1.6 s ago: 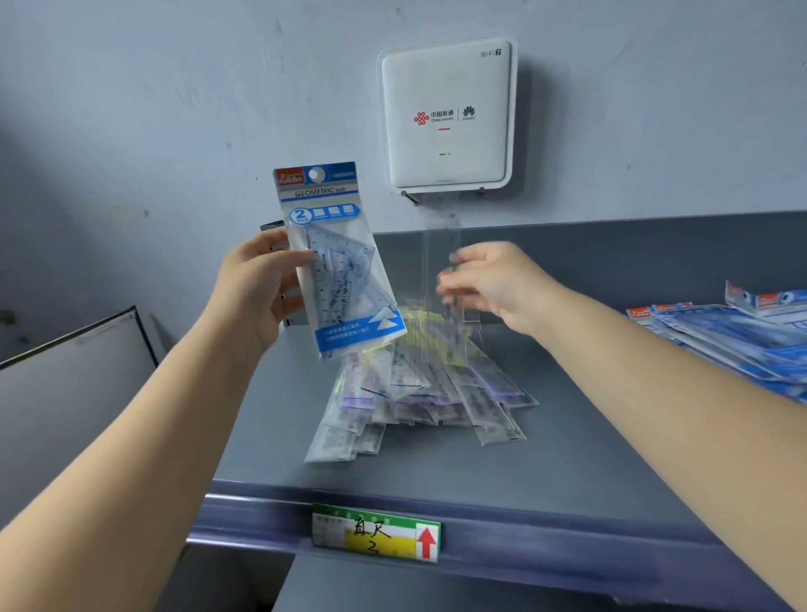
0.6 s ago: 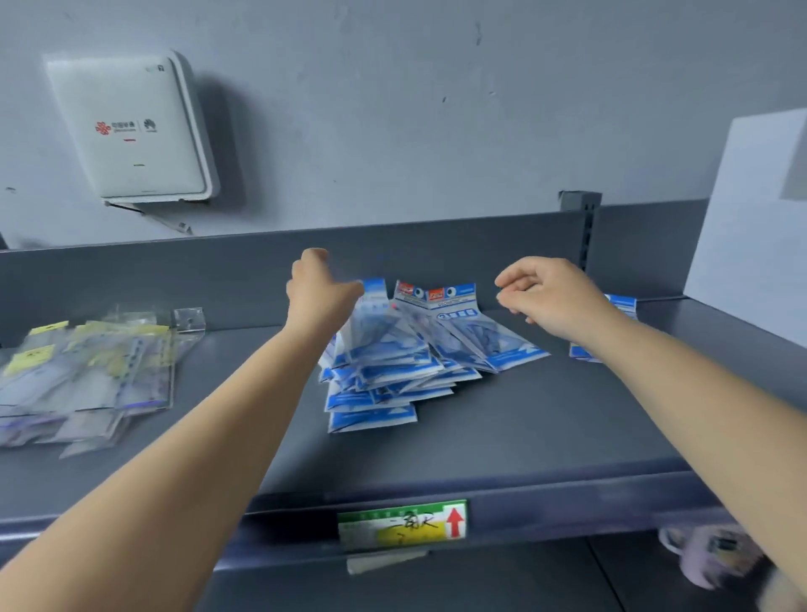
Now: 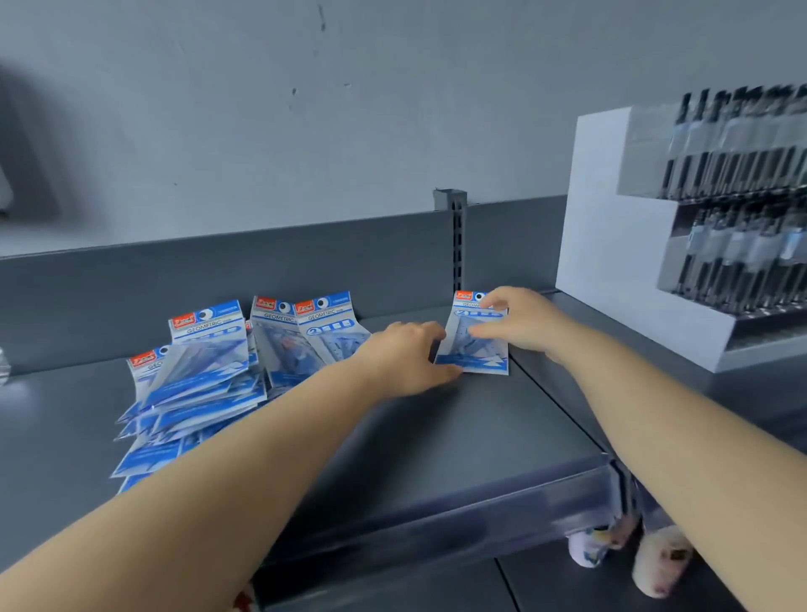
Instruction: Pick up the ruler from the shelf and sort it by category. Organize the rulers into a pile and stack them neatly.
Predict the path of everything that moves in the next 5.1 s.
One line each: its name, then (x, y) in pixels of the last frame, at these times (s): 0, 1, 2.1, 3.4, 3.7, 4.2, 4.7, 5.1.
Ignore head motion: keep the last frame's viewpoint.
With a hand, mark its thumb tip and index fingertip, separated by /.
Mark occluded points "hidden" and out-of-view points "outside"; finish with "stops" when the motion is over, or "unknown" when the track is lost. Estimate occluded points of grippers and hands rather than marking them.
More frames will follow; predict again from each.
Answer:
blue set square packet: (477, 334) (477, 309) (279, 345) hidden hidden hidden hidden hidden
left hand: (458, 364)/(442, 339) (428, 315)/(430, 296) (241, 378)/(228, 338) outside outside outside outside outside
right hand: (470, 332)/(478, 305) (493, 299)/(502, 285) (278, 370)/(299, 368) outside outside outside outside outside

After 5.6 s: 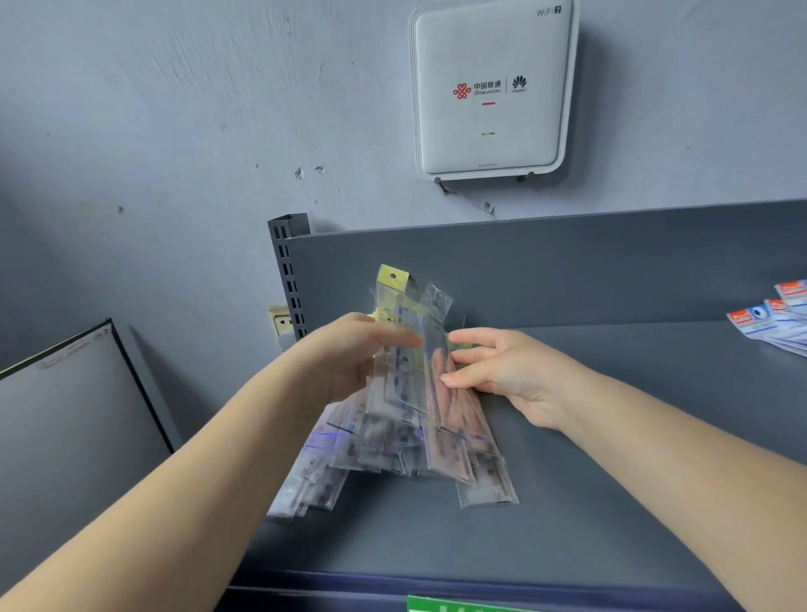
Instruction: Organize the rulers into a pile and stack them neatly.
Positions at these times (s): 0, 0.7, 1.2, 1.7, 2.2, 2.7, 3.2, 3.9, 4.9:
bunch of packaged rulers: (419, 372) (417, 333) (455, 316) (491, 372) (520, 392) (574, 397) (566, 396) (586, 398) (573, 390)
clear ruler in plastic sleeve: hidden hidden hidden hidden (673, 331) (721, 405) (784, 426) stops
purple ruler in plastic sleeve: hidden hidden hidden hidden hidden hidden hidden (678, 367) (730, 415)
clear ruler in plastic sleeve: hidden hidden hidden hidden hidden hidden hidden (756, 314) (792, 352)
left hand: (420, 348)/(417, 346) (423, 311)/(415, 287) (468, 311)/(464, 263) (507, 371)/(499, 341) (525, 360)/(520, 346) (575, 368)/(569, 350) (575, 370)/(565, 356) (592, 428)/(580, 361) (574, 410)/(564, 358)
right hand: (442, 392)/(440, 343) (428, 350)/(428, 296) (463, 352)/(483, 264) (505, 361)/(519, 342) (656, 342)/(671, 330) (713, 397)/(738, 385) (554, 435)/(570, 358) (721, 386)/(741, 385) (772, 400)/(784, 403)

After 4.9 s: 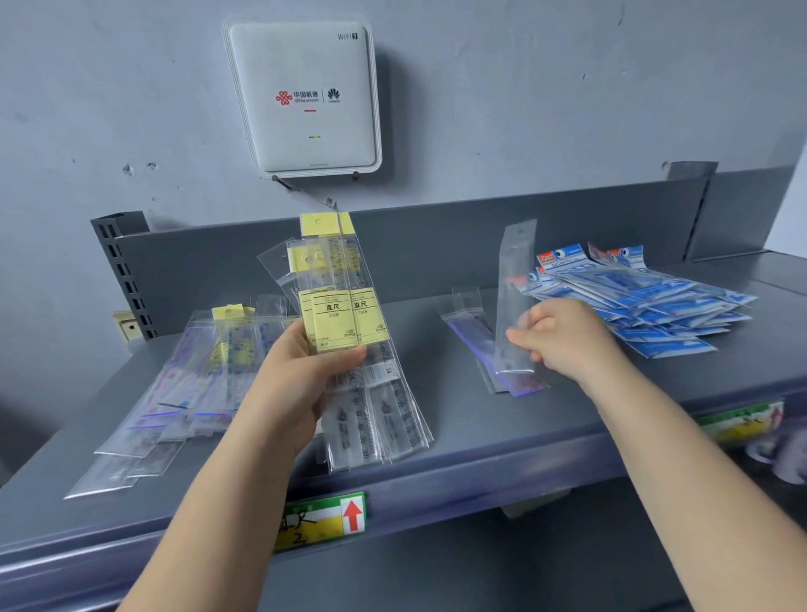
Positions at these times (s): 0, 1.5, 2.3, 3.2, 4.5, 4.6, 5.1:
bunch of packaged rulers: (351, 338) (316, 336) (316, 344) (302, 343) (313, 340) stops
yellow-label packaged ruler: hidden (374, 300) (399, 413) (399, 413) (399, 413) (399, 413) hidden
yellow-label packaged ruler: hidden (323, 304) (342, 308) (350, 331) (410, 386) (410, 386) hidden
yellow-label packaged ruler: hidden hidden hidden (286, 323) (374, 301) (400, 296) (412, 383)
left hand: (367, 356)/(359, 319) (331, 336)/(318, 310) (340, 340)/(327, 308) (334, 336)/(319, 306) (329, 340)/(321, 309) (327, 337)/(313, 305) (341, 339)/(322, 306)
right hand: (507, 332)/(513, 333) (385, 335)/(382, 326) (345, 351)/(348, 337) (340, 356)/(352, 340) (359, 331)/(375, 355) (385, 328)/(404, 351) (363, 343)/(381, 344)

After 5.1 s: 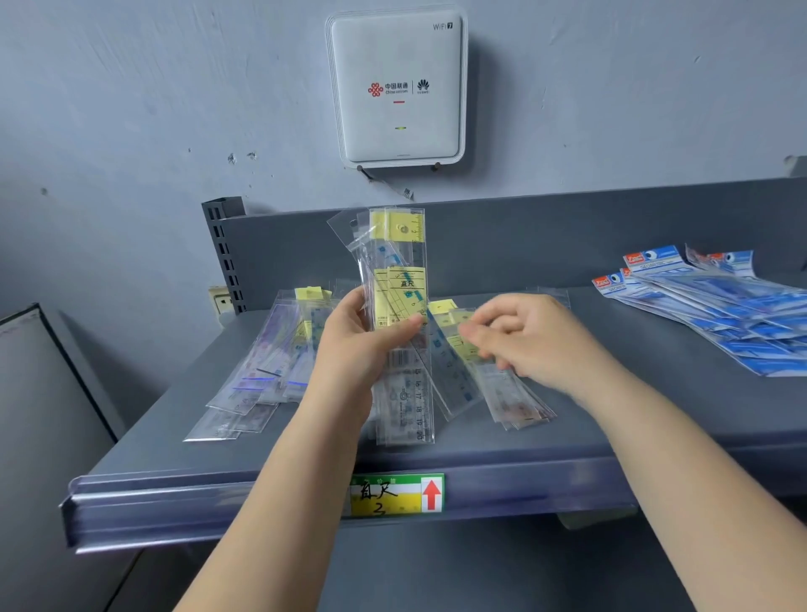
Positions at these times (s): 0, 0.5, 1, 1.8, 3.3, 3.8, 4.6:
bunch of packaged rulers: (400, 326) (408, 324) (416, 326) (406, 329) (410, 325) (420, 323) (409, 312)
clear ruler with blue print: (422, 328) (533, 285) hidden hidden hidden hidden hidden
yellow-label packaged ruler: hidden (424, 313) (439, 313) (495, 366) (534, 372) stops
clear ruler with blue print: hidden hidden hidden hidden (485, 293) (579, 342) (579, 342)
purple ruler in plastic sleeve: hidden hidden hidden hidden hidden (434, 330) (578, 331)
right hand: (448, 330)/(463, 333) (527, 314)/(535, 306) (465, 340)/(484, 319) (482, 356)/(496, 334) (467, 317)/(489, 326) (536, 317)/(563, 316) (563, 345)/(588, 350)

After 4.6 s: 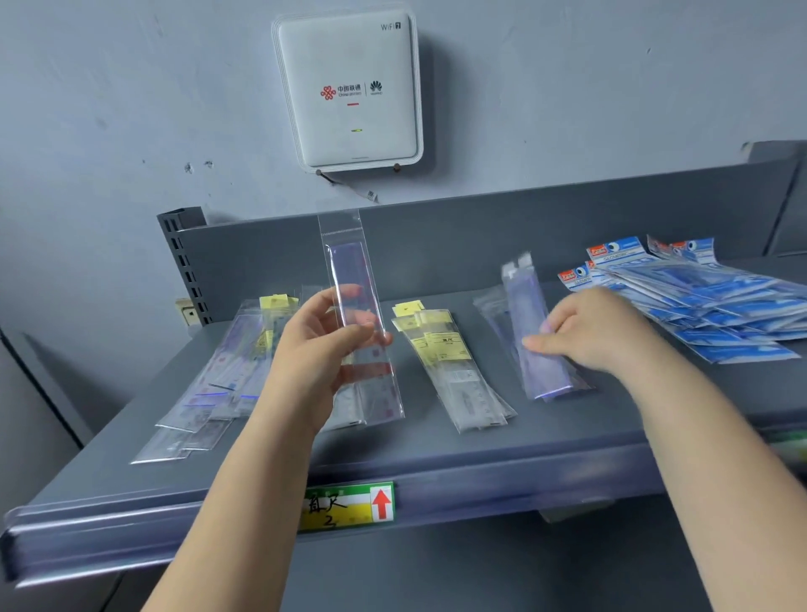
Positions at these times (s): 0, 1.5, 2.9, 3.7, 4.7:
purple ruler in plastic sleeve: (535, 328) (521, 345) stops
bunch of packaged rulers: (250, 356) (250, 356) (212, 322) (207, 293) (367, 320)
left hand: (371, 327)/(371, 290) (222, 317)/(235, 310) (259, 340)/(256, 319) (321, 319)/(296, 273) (402, 359)/(376, 301)
right hand: (521, 343)/(547, 347) (317, 364)/(321, 334) (291, 371)/(296, 327) (301, 349)/(329, 312) (504, 312)/(507, 311)

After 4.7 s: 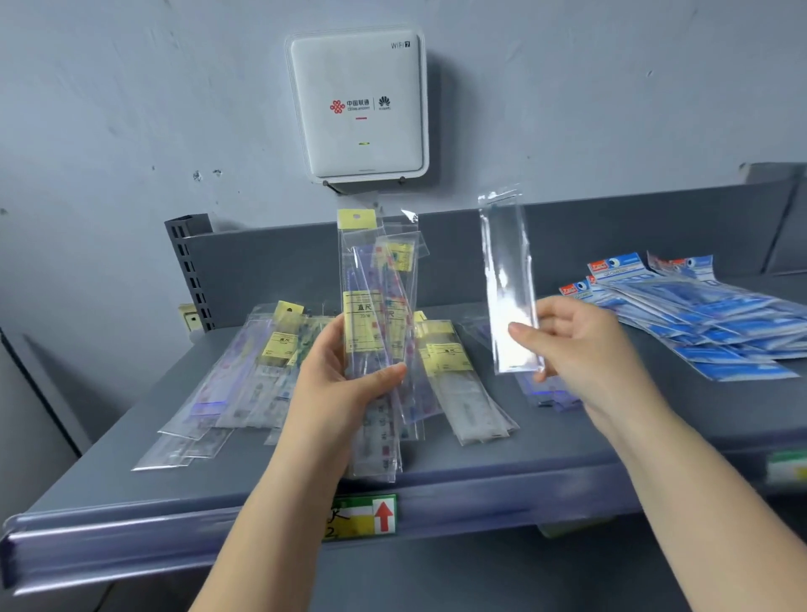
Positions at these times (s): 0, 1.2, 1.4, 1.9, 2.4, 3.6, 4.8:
bunch of packaged rulers: (378, 334) (378, 338) (375, 337) (363, 329) (363, 341) (370, 349) (369, 338)
clear ruler in plastic sleeve: (509, 280) (501, 343) hidden hidden hidden hidden hidden
purple ruler in plastic sleeve: hidden (523, 295) (528, 343) (532, 356) hidden hidden hidden
purple ruler in plastic sleeve: hidden hidden hidden hidden (461, 279) (517, 375) (517, 375)
yellow-label packaged ruler: (362, 322) (365, 325) (364, 322) (348, 317) (344, 323) (380, 305) (459, 383)
left hand: (406, 371)/(381, 312) (403, 369)/(384, 315) (402, 366)/(376, 312) (396, 355)/(373, 316) (370, 352)/(356, 310) (384, 355)/(352, 300) (383, 352)/(353, 301)
right hand: (507, 326)/(511, 325) (517, 346)/(533, 332) (527, 366)/(554, 340) (353, 401)/(395, 357) (465, 339)/(484, 331) (392, 354)/(408, 344) (482, 322)/(485, 314)

